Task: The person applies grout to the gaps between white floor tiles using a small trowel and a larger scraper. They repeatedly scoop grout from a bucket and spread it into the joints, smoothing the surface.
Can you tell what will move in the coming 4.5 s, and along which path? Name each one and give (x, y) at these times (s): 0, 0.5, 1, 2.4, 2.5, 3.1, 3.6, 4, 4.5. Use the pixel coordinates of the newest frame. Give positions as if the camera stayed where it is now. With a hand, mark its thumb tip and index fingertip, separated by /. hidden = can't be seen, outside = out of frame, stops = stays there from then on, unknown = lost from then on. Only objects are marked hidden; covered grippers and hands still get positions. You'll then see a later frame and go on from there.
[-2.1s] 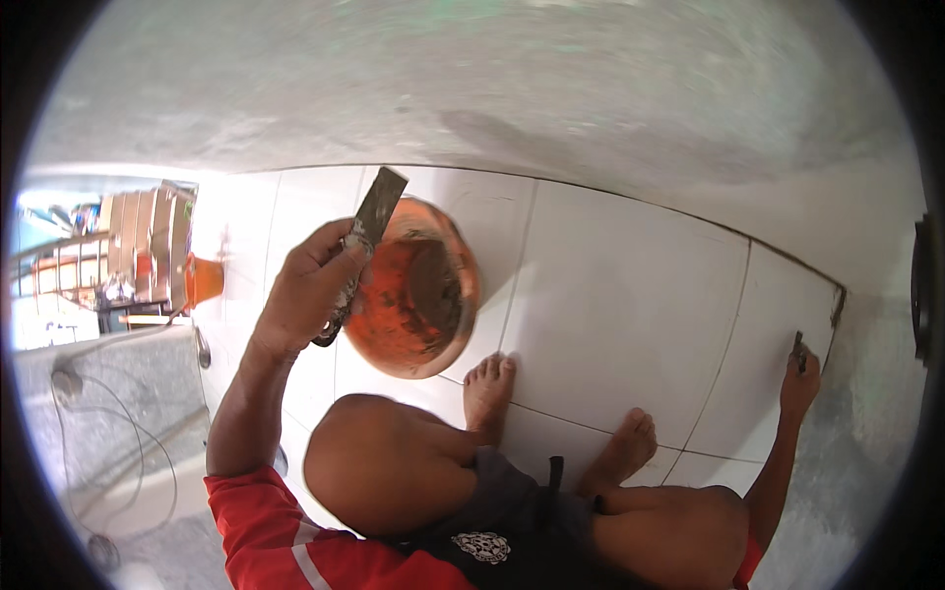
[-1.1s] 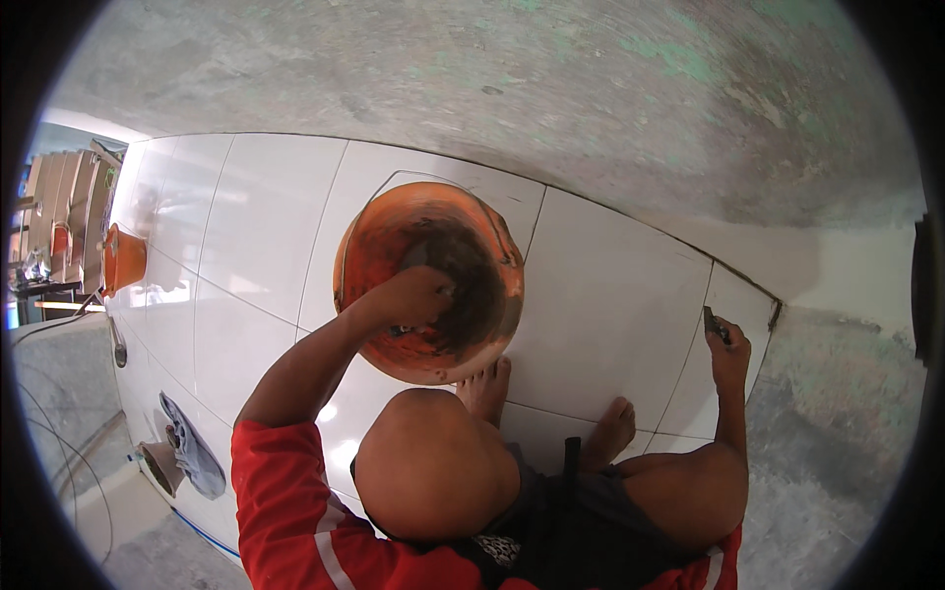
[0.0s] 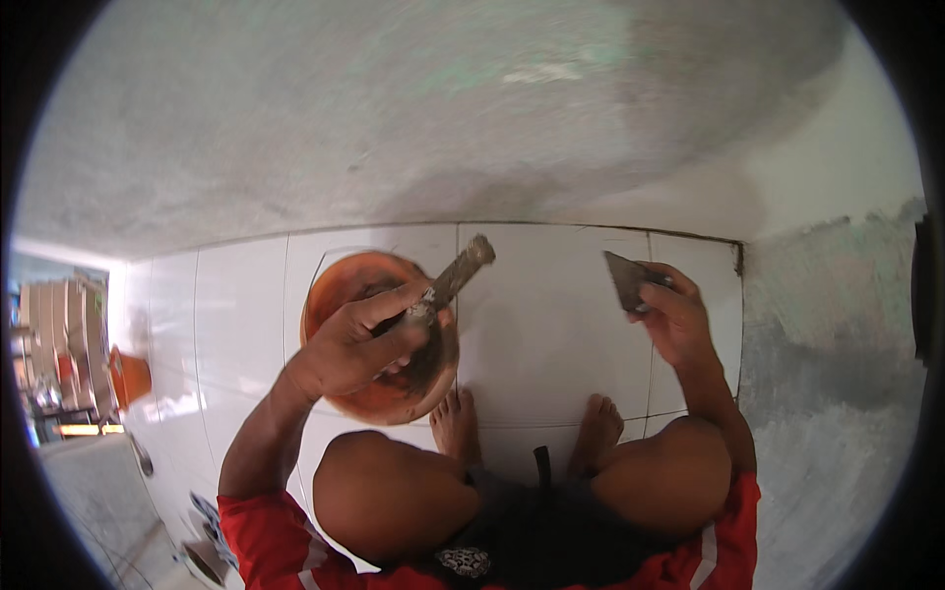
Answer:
narrow metal putty knife with crusted handle: (431, 299) (610, 231) (584, 282) (550, 308) (552, 304) (552, 301) (577, 304) (590, 313) (591, 312)
small dark grout spreader: (631, 282) (684, 253) (720, 310) (738, 263) (737, 263) (735, 251) (718, 350) (632, 305) (618, 305)
left hand: (420, 336)/(440, 295) (583, 281)/(628, 230) (556, 315)/(595, 286) (522, 336)/(559, 302) (524, 335)/(562, 302) (525, 332)/(561, 298) (568, 330)/(578, 292) (596, 316)/(589, 303) (597, 305)/(595, 298)
right hand: (649, 286)/(636, 264) (708, 262)/(680, 237) (733, 319)/(725, 307) (736, 283)/(736, 278) (734, 285)/(733, 280) (732, 270)/(733, 270) (714, 363)/(717, 349) (628, 319)/(638, 283) (622, 329)/(628, 296)

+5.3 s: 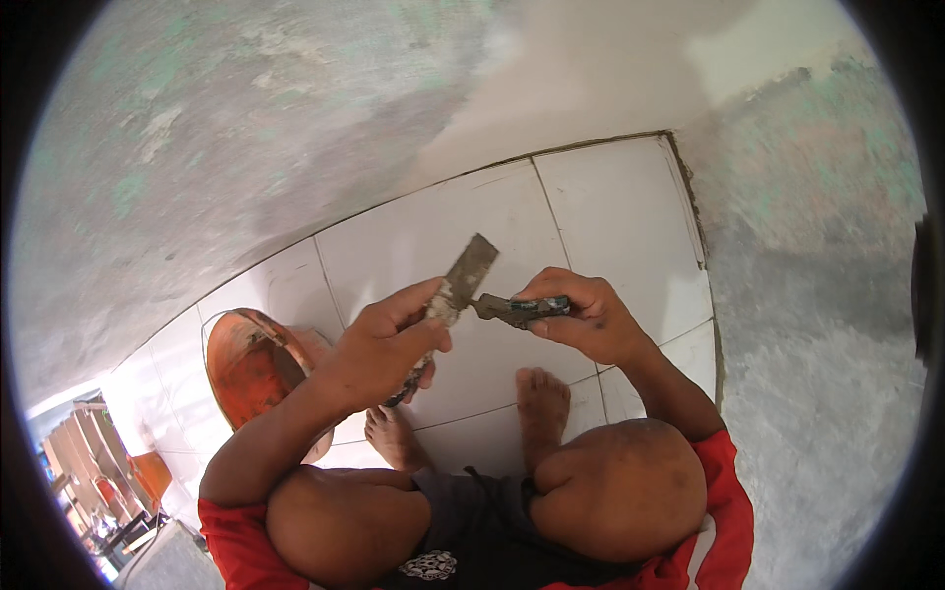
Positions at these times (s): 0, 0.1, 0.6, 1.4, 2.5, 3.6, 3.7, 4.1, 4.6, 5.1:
narrow metal putty knife with crusted handle: (442, 307) (430, 304) (421, 311) (415, 307) (437, 315) (252, 350) (250, 383) (268, 404) (297, 381) (308, 386)
small dark grout spreader: (518, 308) (553, 296) (673, 157) (675, 161) (476, 277) (551, 305) (541, 301) (532, 306) (507, 314) (503, 319)
left hand: (438, 329)/(449, 289) (429, 328)/(437, 288) (419, 325)/(423, 293) (412, 324)/(417, 293) (438, 319)/(449, 299) (262, 366)/(264, 337) (255, 392)/(258, 375) (270, 408)/(281, 405) (298, 386)/(308, 376) (304, 396)/(313, 376)
right hand: (540, 328)/(521, 299) (573, 314)/(559, 285) (677, 183)/(678, 169) (672, 183)/(672, 178) (498, 308)/(482, 275) (558, 325)/(547, 299) (548, 320)/(537, 295) (540, 316)/(532, 291) (519, 324)/(509, 302) (515, 326)/(505, 305)

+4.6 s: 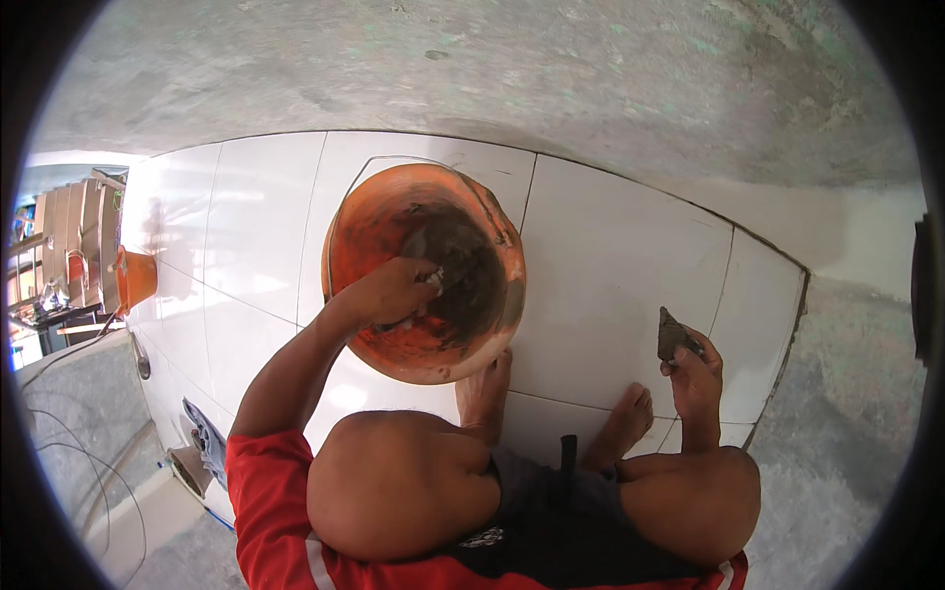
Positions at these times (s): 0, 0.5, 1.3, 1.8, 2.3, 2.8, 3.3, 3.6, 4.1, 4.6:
narrow metal putty knife with crusted handle: (431, 280) (454, 295) (728, 260) (676, 277) (668, 344) (650, 327) (648, 315) stops
small dark grout spreader: (675, 336) (670, 338) (774, 318) (757, 364) (792, 327) (787, 331) (788, 333) (795, 291) (751, 419) (797, 295)
left hand: (435, 287)/(440, 281) (449, 304)/(461, 286) (670, 313)/(751, 274) (634, 309)/(689, 287) (622, 364)/(684, 346) (605, 352)/(665, 331) (604, 344)/(663, 320) (601, 345)/(662, 320) (610, 342)/(668, 320) (606, 347)/(657, 320)
right hand: (683, 350)/(679, 327) (679, 350)/(675, 328) (790, 333)/(778, 301) (768, 382)/(762, 359) (779, 348)/(785, 338) (778, 353)/(785, 339) (782, 351)/(785, 345) (790, 310)/(790, 307) (746, 430)/(750, 421) (793, 308)/(793, 305)

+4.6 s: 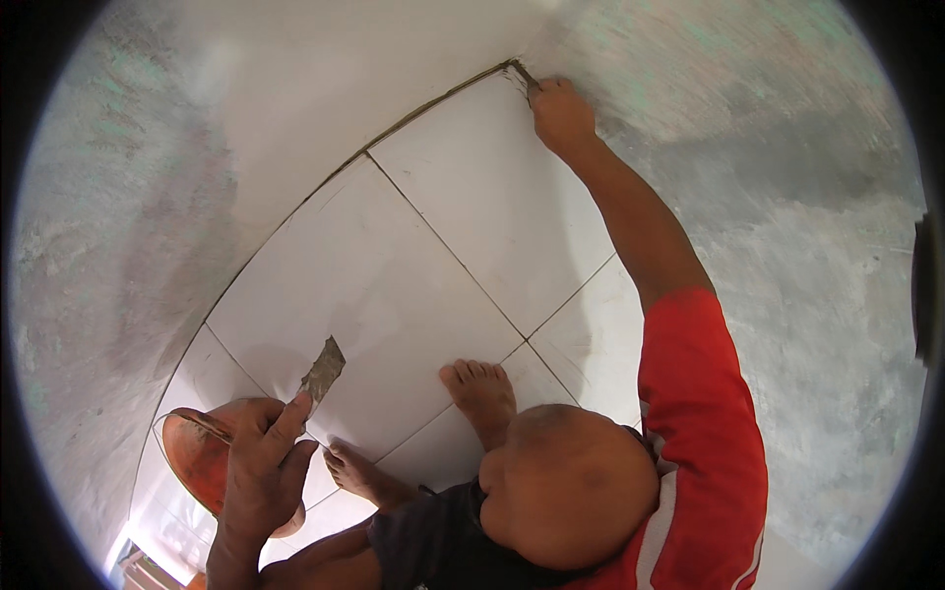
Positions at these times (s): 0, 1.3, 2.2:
narrow metal putty knife with crusted handle: (307, 395) (343, 381) (336, 388)
small dark grout spreader: (533, 90) (386, 293) (407, 316)
left hand: (301, 454)/(302, 401) (346, 401)/(341, 355) (342, 410)/(339, 357)
right hand: (542, 105)/(541, 103) (411, 327)/(384, 289) (432, 334)/(401, 310)

